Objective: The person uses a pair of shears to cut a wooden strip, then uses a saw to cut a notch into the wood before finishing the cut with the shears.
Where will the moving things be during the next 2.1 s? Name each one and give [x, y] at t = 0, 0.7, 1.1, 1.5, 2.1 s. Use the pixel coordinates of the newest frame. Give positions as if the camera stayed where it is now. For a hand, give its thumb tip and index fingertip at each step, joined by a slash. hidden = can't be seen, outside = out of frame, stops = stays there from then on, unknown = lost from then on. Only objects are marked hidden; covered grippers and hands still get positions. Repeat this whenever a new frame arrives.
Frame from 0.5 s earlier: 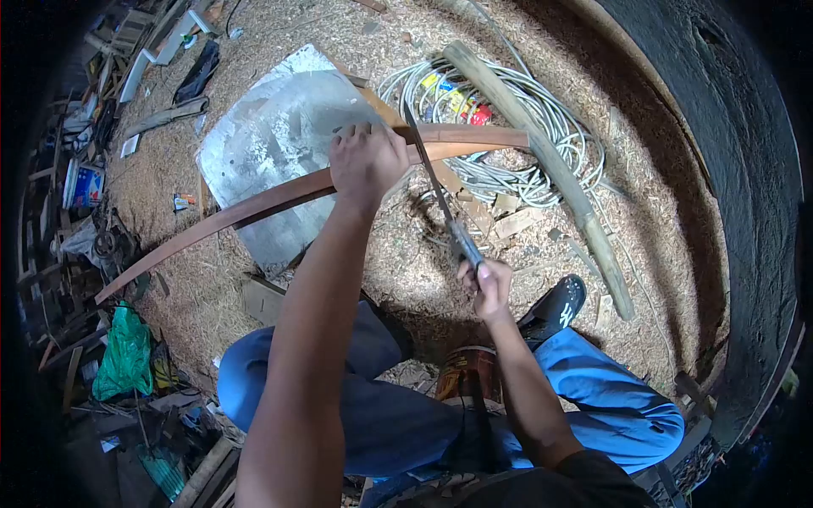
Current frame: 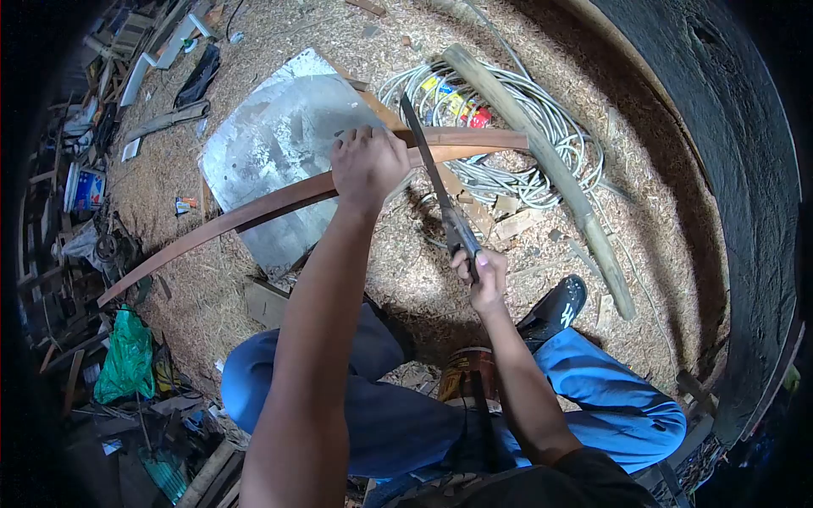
hand saw: [443, 199] [443, 217] [453, 221] [450, 215] [464, 235]
right hand: [485, 254]/[459, 263] [468, 262]/[465, 234] [476, 259]/[474, 237] [477, 256]/[475, 234] [480, 269]/[479, 237]

